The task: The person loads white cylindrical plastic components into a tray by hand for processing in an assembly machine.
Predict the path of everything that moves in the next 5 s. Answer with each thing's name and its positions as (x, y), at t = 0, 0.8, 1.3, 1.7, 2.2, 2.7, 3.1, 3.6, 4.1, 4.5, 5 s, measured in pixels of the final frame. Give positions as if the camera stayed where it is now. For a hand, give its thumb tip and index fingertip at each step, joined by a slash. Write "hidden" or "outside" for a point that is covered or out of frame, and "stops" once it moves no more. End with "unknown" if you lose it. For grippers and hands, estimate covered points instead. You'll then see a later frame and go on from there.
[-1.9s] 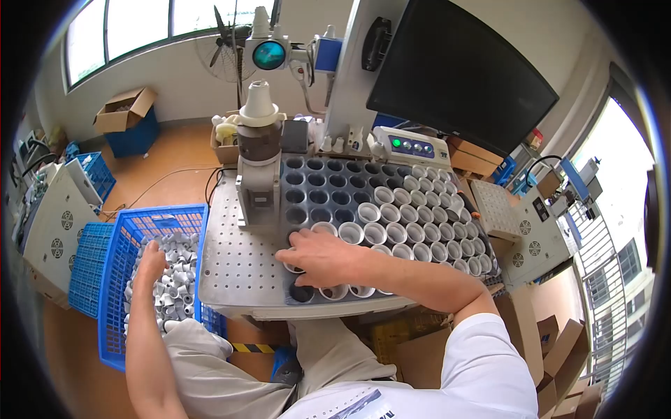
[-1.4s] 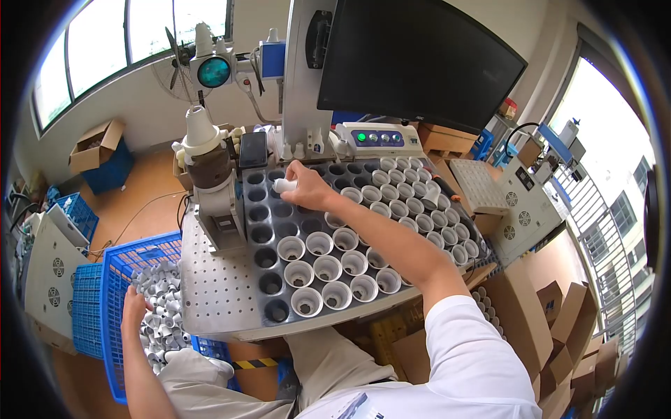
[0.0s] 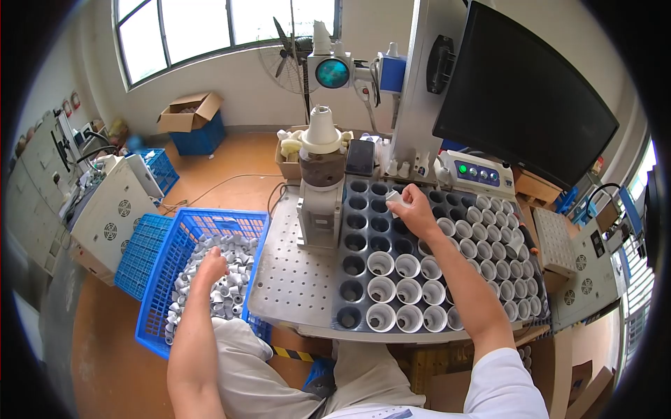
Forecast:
white plastic cone cup: (321, 126) (321, 126) (299, 125) hidden hidden hidden hidden hidden hidden hidden hidden
white plastic cone cup: (395, 200) (396, 199) (336, 113) (320, 126) stops
white plastic cone cup: (381, 264) (381, 264) (381, 264) (381, 264) (377, 258) (389, 198) stops
left hand: (221, 264)/(220, 260) (225, 224)/(225, 221) (281, 106)/(292, 110) (194, 276)/(195, 272) (207, 267)/(208, 265) (208, 270)/(208, 267) (211, 268)/(212, 265) (208, 272)/(210, 267) (205, 272)/(208, 266) (205, 271)/(207, 267) (216, 233)/(217, 229)
right hand: (391, 204)/(407, 202) (392, 199)/(407, 200) (333, 109)/(355, 120) (320, 140)/(336, 143) (369, 266)/(379, 244) (387, 208)/(400, 199) stops

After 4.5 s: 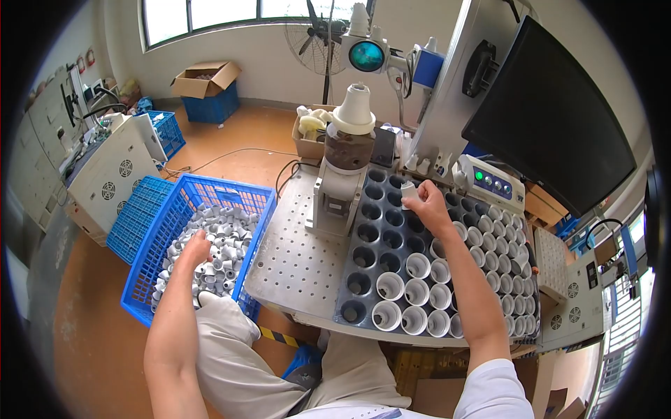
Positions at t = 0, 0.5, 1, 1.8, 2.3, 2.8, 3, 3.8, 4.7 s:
white plastic cone cup: (355, 106) (355, 106) (330, 102) hidden hidden hidden hidden hidden hidden
white plastic cone cup: (409, 194) (409, 193) (381, 96) (355, 106) stops
white plastic cone cup: (386, 315) (386, 315) (386, 315) (386, 315) (392, 209) (409, 216) (411, 216) (413, 214) (418, 211)
white plastic cone cup: (390, 286) (390, 286) (390, 286) (390, 286) (401, 196) (405, 199) stops
left hand: (202, 243)/(205, 239) (220, 203)/(221, 199) (316, 80)/(323, 92) (189, 256)/(190, 252) (196, 253)/(197, 249) (191, 255)/(193, 251) (196, 253)/(197, 249) (205, 253)/(205, 246) (210, 226)/(212, 225)
right hand: (406, 201)/(423, 199) (406, 200)/(423, 198) (383, 97)/(400, 109) (392, 330)/(375, 295) (398, 233)/(401, 201) (410, 225)/(410, 207) (411, 226)/(408, 208) (407, 222)/(405, 202) (410, 215)/(411, 197)

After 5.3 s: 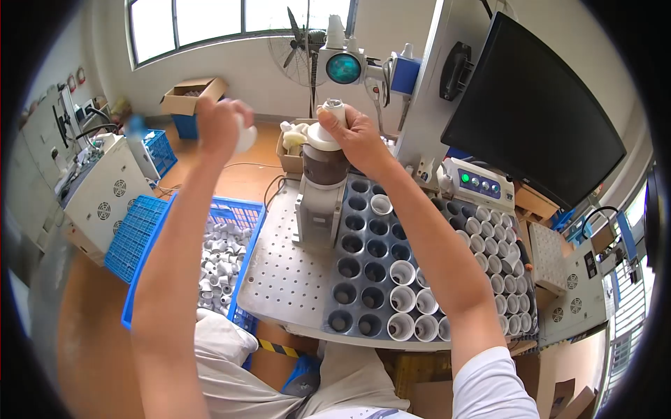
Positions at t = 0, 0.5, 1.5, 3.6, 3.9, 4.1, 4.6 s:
white plastic cone cup: (331, 118) (329, 124) (329, 124) (329, 124) (329, 124) (336, 126) (188, 183)
white plastic cone cup: (382, 204) (375, 206) (394, 196) hidden (400, 151) (384, 108) (325, 124)
left hand: (240, 114)/(244, 124) (171, 275)/(172, 272) (245, 331)/(246, 320) unknown
right hand: (328, 107)/(326, 118) (366, 198)/(367, 172) (391, 204)/(407, 198) unknown

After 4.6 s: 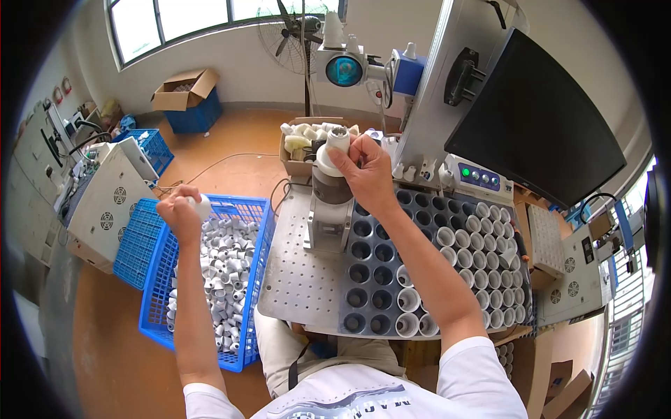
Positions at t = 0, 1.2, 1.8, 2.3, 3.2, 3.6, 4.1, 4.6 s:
left hand: (185, 201)/(198, 201) (208, 299)/(205, 301) (224, 300)/(223, 299) (199, 294)/(201, 291) (217, 268)/(219, 263) (194, 290)/(193, 285) (246, 340)/(244, 334) (250, 337)/(251, 333)
right hand: (331, 152)/(351, 162) (445, 233)/(451, 222) (452, 308)/(461, 301) (440, 350)/(448, 346) (344, 415)/(345, 416) (372, 411)/(372, 411) outside (422, 414)/(420, 413)

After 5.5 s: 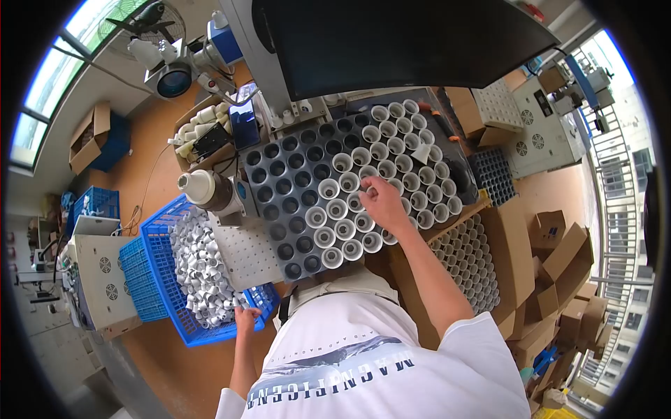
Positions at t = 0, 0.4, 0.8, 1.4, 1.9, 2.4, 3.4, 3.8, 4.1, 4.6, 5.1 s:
white plastic cone cup: (195, 185) (195, 185) (195, 185) (195, 185) (195, 185) (195, 185) (195, 185) (195, 185) (195, 185) (195, 185) (156, 202)
white plastic cone cup: (342, 162) (338, 162) (356, 230) (343, 257) (337, 226) (345, 233) (328, 240) (303, 255) (310, 251) (310, 222) (209, 180)
left hand: (248, 309)/(246, 307) (216, 300)/(214, 300) (172, 257)/(181, 261) (170, 241)/(177, 232) (147, 224)/(148, 202) (140, 241)/(142, 247) (180, 263)/(180, 244) (169, 262)/(172, 252) (165, 248)/(166, 229) (160, 217)/(158, 190) (140, 211)/(149, 203)
right hand: (361, 197)/(364, 185) (334, 171)/(338, 154) (353, 231)/(361, 223) (341, 262)/(349, 249) (334, 233)/(343, 218) (342, 241)/(352, 229) (321, 247)/(340, 242) (295, 263)/(314, 262) (300, 260)/(322, 258) (302, 228)/(321, 228) (200, 195)/(213, 190)

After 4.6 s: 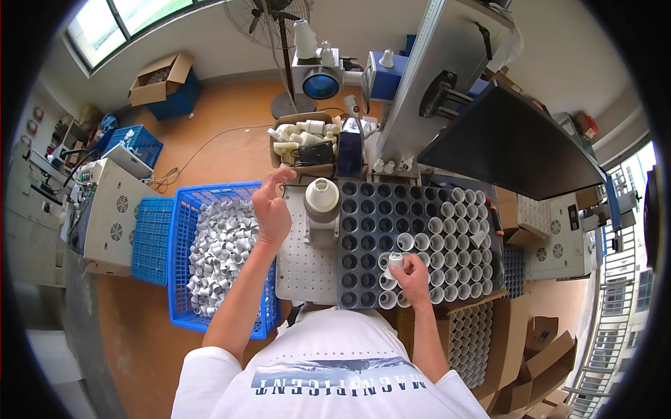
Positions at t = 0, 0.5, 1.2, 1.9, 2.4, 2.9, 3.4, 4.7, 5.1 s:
white plastic cone cup: (322, 194) (281, 188) hidden hidden hidden hidden hidden hidden hidden
white plastic cone cup: (395, 264) (342, 195) (322, 193) stops
white plastic cone cup: hidden hidden hidden hidden (384, 269) (313, 295) (352, 285) (383, 270) hidden
white plastic cone cup: hidden hidden hidden hidden hidden hidden (326, 288) (365, 208) (365, 208)
left hand: (279, 203)/(292, 178) (269, 187)/(283, 185) (246, 298)/(250, 297) (272, 323)/(275, 327) (292, 300)/(293, 300) (306, 301)/(307, 302) (322, 288)/(320, 288) (233, 361)/(242, 318) unknown
right hand: (392, 267)/(408, 272) (338, 206)/(353, 208) (434, 208)/(443, 205) (477, 194)/(478, 189) (397, 268)/(395, 262) (305, 300)/(305, 294) (349, 285)/(361, 280) (378, 274)/(391, 277) unknown

